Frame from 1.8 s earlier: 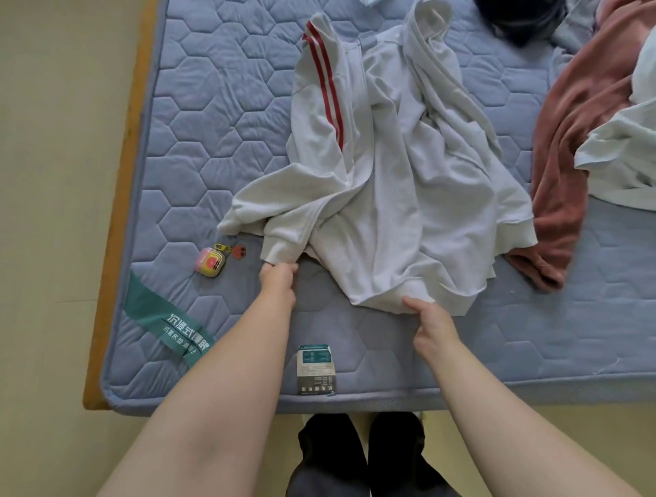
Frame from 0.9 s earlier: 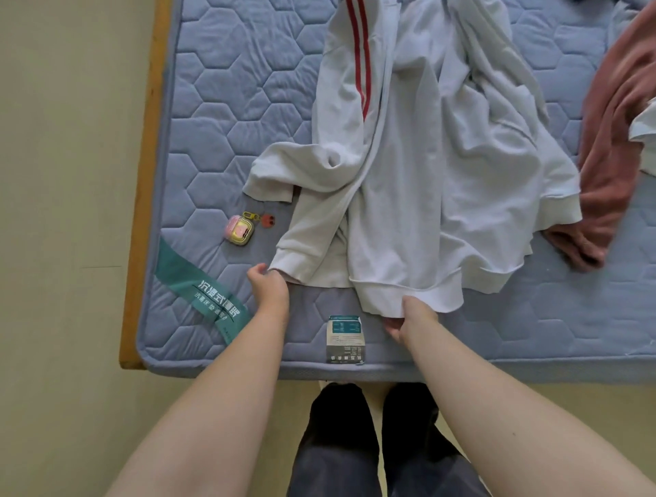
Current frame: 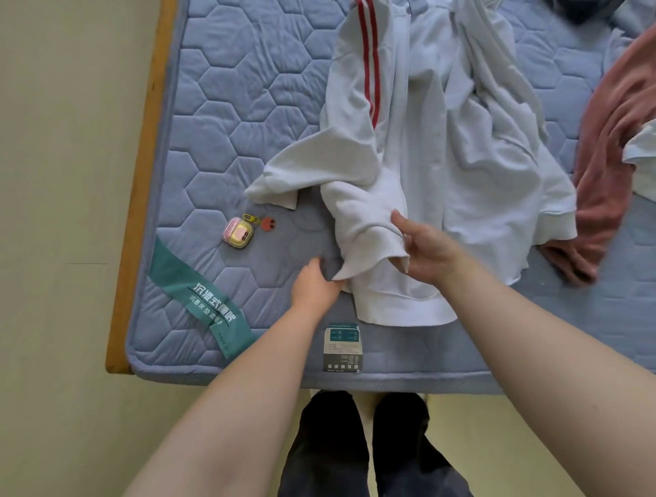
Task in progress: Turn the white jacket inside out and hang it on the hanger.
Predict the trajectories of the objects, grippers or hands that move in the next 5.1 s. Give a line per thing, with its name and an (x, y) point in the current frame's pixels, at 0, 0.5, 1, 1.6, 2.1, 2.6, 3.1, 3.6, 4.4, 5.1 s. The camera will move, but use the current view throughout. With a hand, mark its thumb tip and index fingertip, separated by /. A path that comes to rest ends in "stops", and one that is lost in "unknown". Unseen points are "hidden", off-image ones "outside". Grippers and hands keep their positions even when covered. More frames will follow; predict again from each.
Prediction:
white jacket with red stripes: (425, 154) (431, 151) (429, 156) (458, 152) (458, 160) (460, 156) (449, 157) (459, 155) (429, 164) (444, 184)
left hand: (340, 275)/(323, 261) (256, 289)/(266, 267) (423, 296)/(442, 269) (474, 256)/(487, 241) (507, 301)/(500, 292) (481, 240)/(482, 237) (501, 250)/(503, 240) (430, 218)/(432, 214) (458, 270)/(450, 267) (413, 241)/(404, 245)
right hand: (392, 213)/(373, 220) (389, 261)/(387, 256) (529, 269)/(524, 264) (609, 208)/(599, 200) (597, 265)/(595, 253) (556, 221)/(553, 210) (528, 235)/(531, 212) (510, 245)/(491, 241) (528, 241)/(524, 226) (511, 247)/(515, 248)

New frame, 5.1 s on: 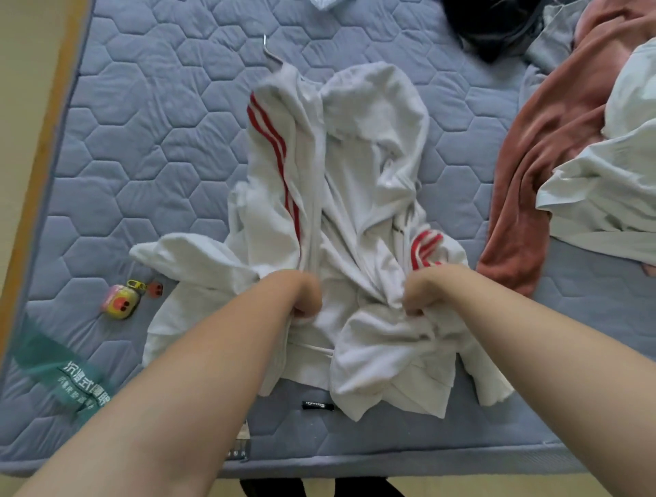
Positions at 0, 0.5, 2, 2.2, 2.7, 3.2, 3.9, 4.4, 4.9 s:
white jacket with red stripes: (338, 241) (342, 248) (427, 393) outside hidden hidden hidden hidden hidden
left hand: (303, 306)/(299, 308) (325, 259)/(339, 244) (443, 194)/(414, 200) unknown
right hand: (410, 310)/(419, 308) (371, 207)/(372, 206) outside/(636, 203) unknown

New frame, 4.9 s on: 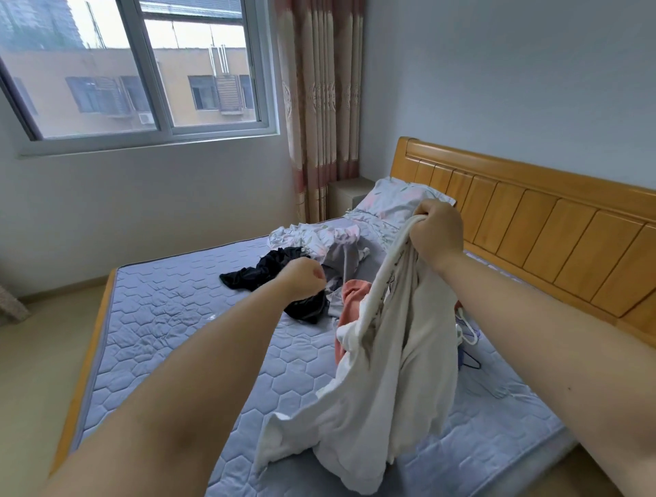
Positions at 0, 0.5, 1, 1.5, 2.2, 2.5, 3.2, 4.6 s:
white jacket with red stripes: (390, 374) (417, 386) (468, 428) (643, 451) (654, 360) (575, 328) (514, 371) (491, 393)
cream hanger with metal hook: (466, 327) (466, 327) (466, 327) (466, 327) (466, 327) (466, 327) (466, 327) (497, 339)
left hand: (319, 279)/(319, 287) (393, 295)/(393, 298) (455, 298)/(453, 301) (572, 296)/(590, 295) (549, 263)/(537, 261) (524, 258)/(514, 261) (488, 324)/(485, 324) (478, 364)/(469, 353)
right hand: (429, 225)/(417, 228) (452, 240)/(445, 241) (590, 288)/(577, 279) outside outside (645, 241)/(642, 244) (516, 340)/(510, 338) (535, 371)/(537, 364)

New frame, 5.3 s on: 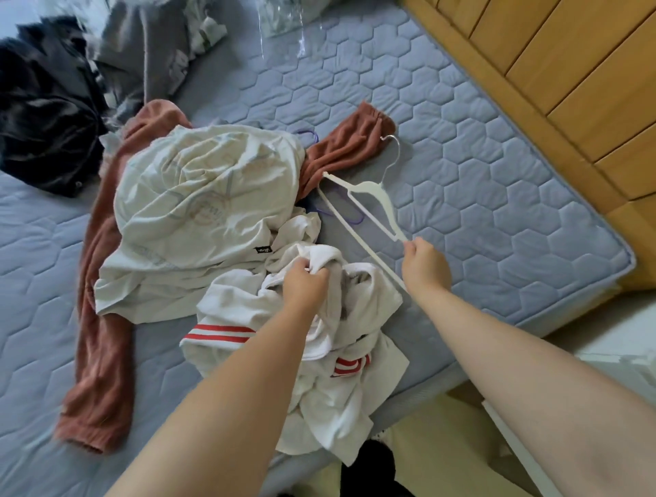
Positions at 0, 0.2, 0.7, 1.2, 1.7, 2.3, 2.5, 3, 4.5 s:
white jacket with red stripes: (318, 348) (315, 357) outside hidden hidden hidden hidden hidden hidden
cream hanger with metal hook: (371, 213) (375, 185) hidden hidden hidden hidden hidden hidden hidden
left hand: (319, 270)/(322, 270) (305, 237)/(303, 240) unknown
right hand: (410, 238)/(410, 256) (439, 223)/(429, 237) unknown

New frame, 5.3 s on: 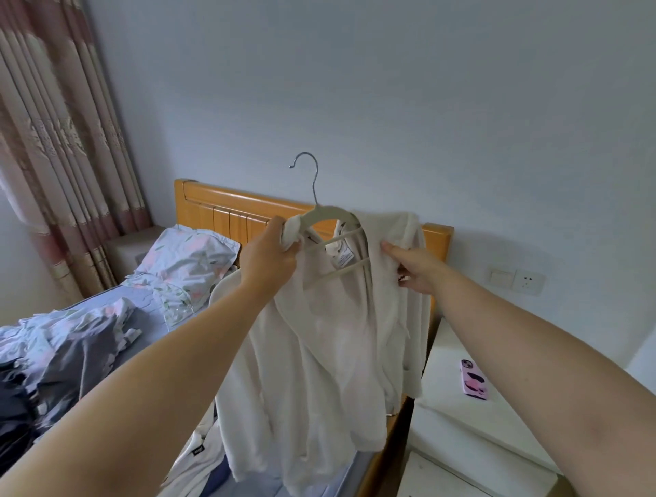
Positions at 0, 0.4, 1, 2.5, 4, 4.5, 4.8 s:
white jacket with red stripes: (323, 348) (325, 354) (333, 381) (354, 367) (355, 384) (369, 389) (351, 386)
cream hanger with metal hook: (328, 234) (333, 241) (344, 273) (352, 255) (358, 298) (359, 288) (360, 278)
left hand: (294, 238)/(287, 233) (297, 246)/(291, 238) (307, 262)/(304, 251) (310, 277)/(302, 267) (324, 283)/(325, 277) (312, 288)/(309, 286) (309, 278)/(302, 279)
right hand: (378, 243)/(382, 255) (372, 171)/(374, 175) (411, 196)/(412, 197) (393, 275)/(399, 283) (393, 271)/(402, 282) (396, 284)/(399, 289) (381, 280)/(388, 285)

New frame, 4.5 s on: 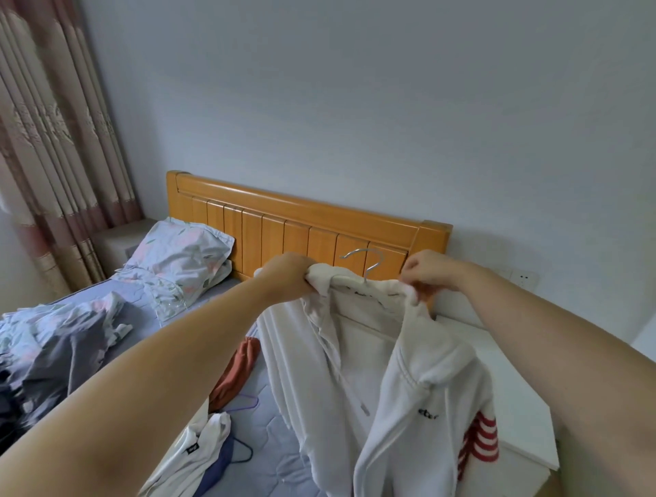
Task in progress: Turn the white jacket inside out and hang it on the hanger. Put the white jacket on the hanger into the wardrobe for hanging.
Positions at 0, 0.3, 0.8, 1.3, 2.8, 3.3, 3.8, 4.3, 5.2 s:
white jacket with red stripes: (374, 389) (356, 387) (353, 361) (397, 361) (428, 378) outside outside outside outside
cream hanger with metal hook: (364, 287) (366, 276) (370, 245) (399, 235) (499, 268) outside outside outside hidden
left hand: (316, 285)/(313, 284) (313, 275)/(306, 276) (289, 266)/(285, 253) (342, 249)/(338, 256) (427, 260)/(423, 253) (604, 323)/(590, 323) outside outside unknown
right hand: (402, 283)/(405, 287) (388, 279)/(394, 283) (419, 254)/(416, 252) (449, 242)/(453, 220) (566, 295)/(569, 283) (643, 411)/outside outside outside unknown

